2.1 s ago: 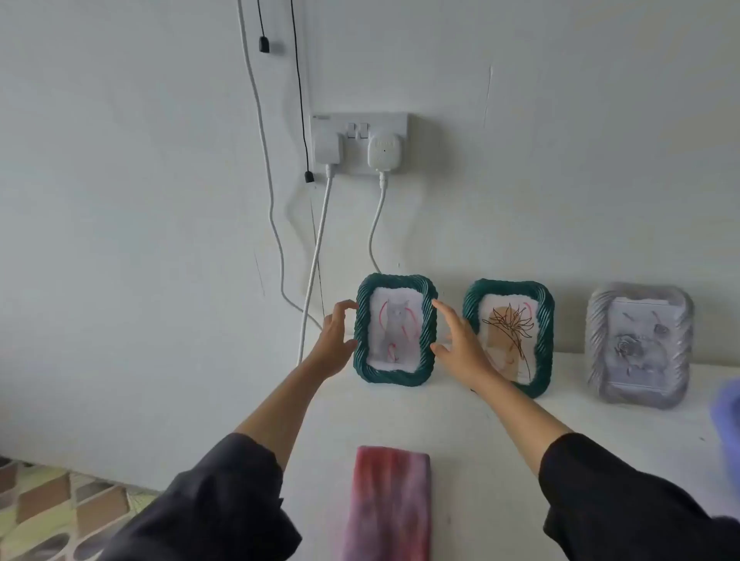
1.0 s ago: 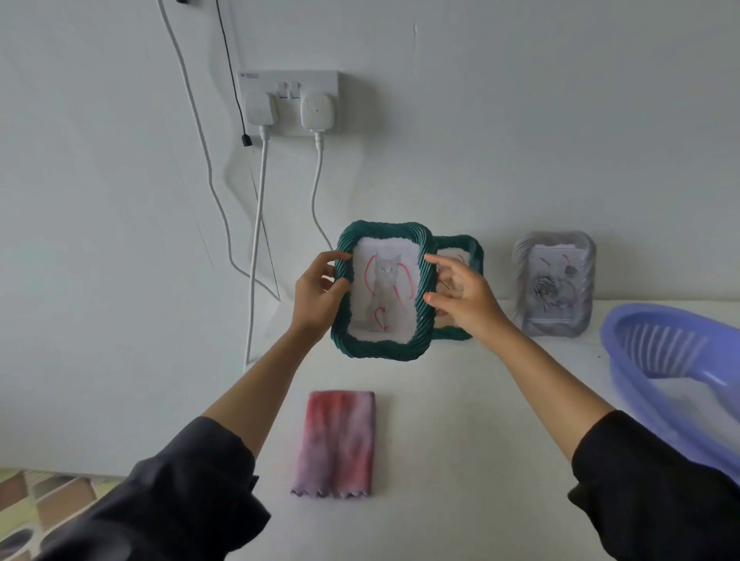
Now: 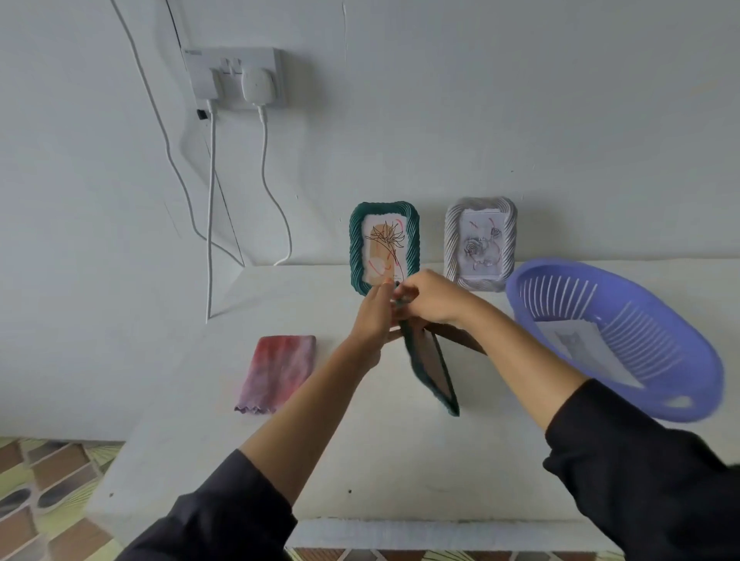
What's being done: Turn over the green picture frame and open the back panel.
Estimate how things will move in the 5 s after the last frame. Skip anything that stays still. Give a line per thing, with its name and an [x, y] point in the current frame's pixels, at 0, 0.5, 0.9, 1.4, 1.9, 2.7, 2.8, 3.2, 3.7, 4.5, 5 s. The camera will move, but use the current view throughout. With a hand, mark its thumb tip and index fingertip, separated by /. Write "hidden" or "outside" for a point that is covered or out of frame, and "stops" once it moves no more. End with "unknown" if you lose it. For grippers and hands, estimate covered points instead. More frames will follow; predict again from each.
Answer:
green picture frame: [428, 356] [414, 370] [417, 374] [419, 382] [420, 380] [425, 373] stops
brown cardboard back panel: [432, 356] [412, 370] [416, 373] [419, 380] [420, 378] [424, 372] [424, 373] [425, 373] [425, 374] [427, 365] [341, 366]
left hand: [390, 283]/[405, 287] [377, 355]/[374, 331] [374, 325]/[375, 315] [390, 328]/[390, 327] [392, 325]/[392, 325] [398, 421]/[396, 404] [400, 420]/[397, 406] [402, 421]/[402, 414] [385, 355]/[389, 357] [402, 346]/[400, 340] [315, 354]/[319, 342]
right hand: [392, 313]/[389, 306] [416, 376]/[417, 348] [440, 340]/[434, 330] [445, 332]/[440, 332] [443, 327]/[442, 329] [456, 429]/[458, 409] [455, 430]/[457, 411] [454, 430]/[460, 423] [464, 369]/[456, 359] [459, 364]/[452, 346] [459, 364]/[452, 348]

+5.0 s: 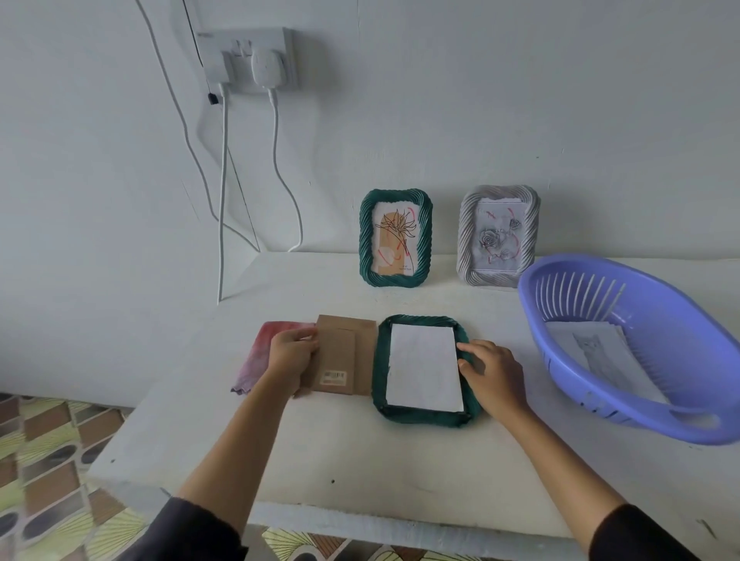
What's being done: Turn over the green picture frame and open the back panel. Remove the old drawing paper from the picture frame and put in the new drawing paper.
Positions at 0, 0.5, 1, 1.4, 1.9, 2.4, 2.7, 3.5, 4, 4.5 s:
old cat drawing paper: [424, 368] [424, 368] [424, 368] [415, 373] [435, 345] [552, 371] [545, 373] [529, 363] stops
new cat drawing paper: [601, 360] [601, 360] [601, 360] [601, 360] [601, 360] [601, 360] [601, 360] [609, 359] [524, 276] [419, 360]
left hand: [313, 342]/[319, 330] [308, 342]/[317, 332] [397, 350]/[382, 348] [397, 359]/[391, 354] [410, 332]/[408, 334] [494, 363]/[493, 355] [505, 360]/[490, 345] [549, 318]/[522, 299] [526, 270]/[536, 289] [395, 339]/[400, 345]
right hand: [462, 361]/[456, 344] [462, 361]/[456, 345] [461, 361]/[456, 345] [463, 358]/[456, 346] [536, 343]/[552, 304] [564, 349]/[578, 332] [543, 358]/[551, 337] [643, 372]/[643, 363] [536, 296]/[541, 301] [445, 350]/[452, 327]

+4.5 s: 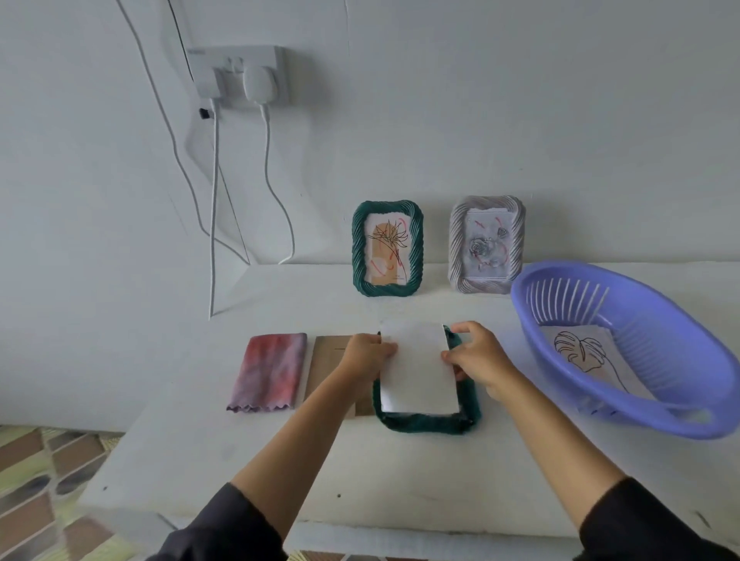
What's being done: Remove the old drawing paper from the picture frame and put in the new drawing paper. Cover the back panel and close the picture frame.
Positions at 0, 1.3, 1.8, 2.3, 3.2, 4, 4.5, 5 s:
brown cardboard back panel: [333, 370] [344, 375] [346, 378] [331, 336] [423, 370] stops
new cat drawing paper: [417, 368] [424, 377] [423, 378] [422, 378] [424, 410] hidden hidden hidden
left hand: [393, 348]/[398, 354] [338, 363]/[326, 353] [343, 366]/[320, 348] [325, 323]/[304, 292] [423, 352]/[400, 344] [424, 358]/[402, 361] [424, 362]/[398, 360] [386, 367]/[380, 368]
right hand: [443, 357]/[449, 334] [444, 366]/[443, 350] [443, 368]/[443, 350] [445, 355]/[445, 337] [456, 364]/[445, 351] [472, 369]/[473, 376] [452, 384]/[457, 391] [452, 385]/[465, 395]

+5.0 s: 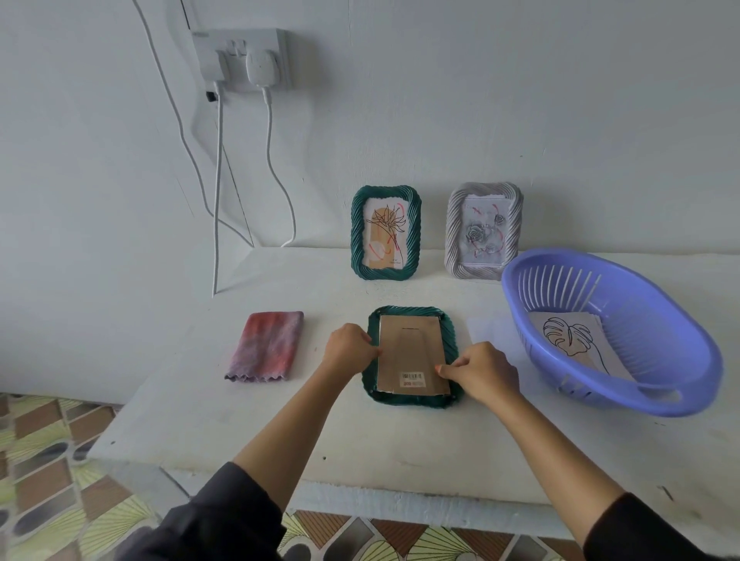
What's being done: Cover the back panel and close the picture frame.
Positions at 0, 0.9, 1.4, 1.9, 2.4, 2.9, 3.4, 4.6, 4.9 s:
left hand: [377, 345]/[372, 346] [380, 377]/[380, 364] [384, 391]/[383, 379] [381, 391]/[377, 390] [381, 387]/[379, 387] [384, 347]/[384, 351] [382, 315]/[378, 306] [383, 316]/[383, 310] [381, 325]/[381, 338]
right hand: [438, 363]/[452, 374] [441, 376]/[443, 380] [434, 398]/[439, 387] [433, 390]/[441, 389] [436, 385]/[444, 387] [436, 372]/[439, 378] [433, 315]/[437, 307] [435, 316]/[433, 312] [439, 330]/[442, 337]

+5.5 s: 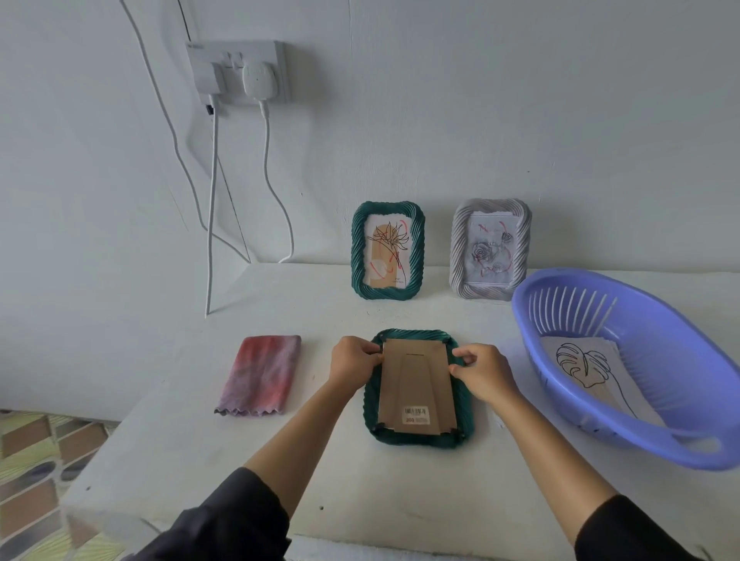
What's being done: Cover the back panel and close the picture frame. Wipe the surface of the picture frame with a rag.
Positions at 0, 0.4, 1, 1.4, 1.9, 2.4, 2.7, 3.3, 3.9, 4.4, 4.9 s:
green picture frame: [417, 387] [423, 376] [373, 370] [383, 386] [384, 387] [383, 388] [376, 387] [383, 389] stops
new cat drawing paper: hidden hidden [375, 366] [382, 380] [383, 382] [382, 383] [375, 383] [383, 384] [376, 383] [379, 384] [374, 380]
pink and purple rag: [259, 375] [259, 375] [259, 375] [259, 375] [259, 375] [268, 377] [300, 356] [389, 330] [411, 387] [423, 383] [407, 397]
left hand: [378, 357]/[388, 359] [374, 346]/[375, 340] [358, 312]/[359, 315] [351, 356]/[352, 351] [314, 340]/[279, 318] [283, 350]/[257, 348] [317, 309]/[319, 324] [346, 341]/[348, 328] stops
right hand: [452, 365]/[456, 348] [465, 347]/[459, 328] [375, 314]/[368, 304] [411, 365]/[420, 339] [415, 365]/[422, 339] [412, 366]/[421, 340] [371, 329]/[398, 305] [412, 336]/[385, 310] [422, 388]/[391, 381] [435, 383]/[402, 373] [419, 401]/[383, 397]

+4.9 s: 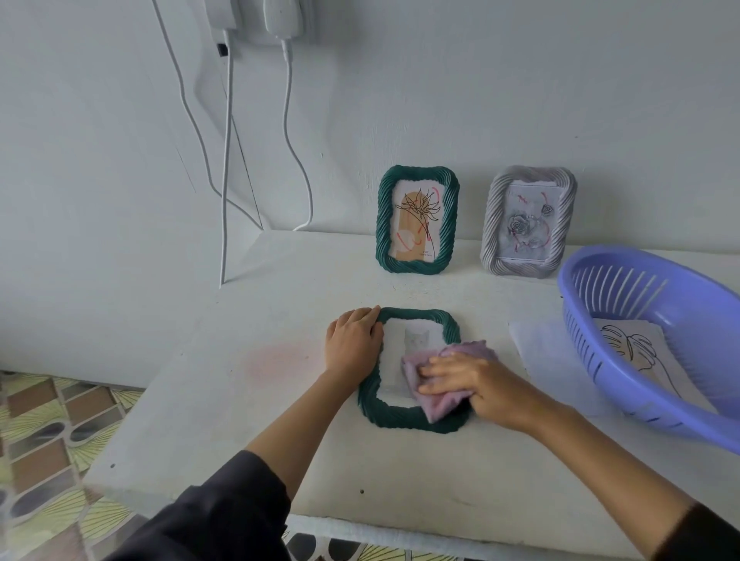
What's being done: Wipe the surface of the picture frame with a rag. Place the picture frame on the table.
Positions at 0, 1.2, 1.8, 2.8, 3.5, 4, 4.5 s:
green picture frame: [414, 369] [415, 369] [414, 369] [409, 330] [314, 206] [316, 213] [314, 215]
new cat drawing paper: [405, 359] [417, 362] [414, 362] [408, 326] [314, 207] [315, 213] [314, 215]
pink and purple rag: [445, 378] [362, 324] [309, 354] [299, 346] stops
left hand: [376, 318]/[377, 300] [351, 286]/[354, 284] [318, 309]/[301, 286] [367, 307]/[357, 295] [285, 206]/[280, 195] [287, 212]/[280, 203] [284, 233]/[279, 216]
right hand: [456, 382]/[417, 377] [453, 316]/[454, 303] [447, 344]/[457, 318] [445, 327]/[453, 310] [336, 211]/[335, 201] [329, 222]/[333, 214] [337, 245]/[341, 230]

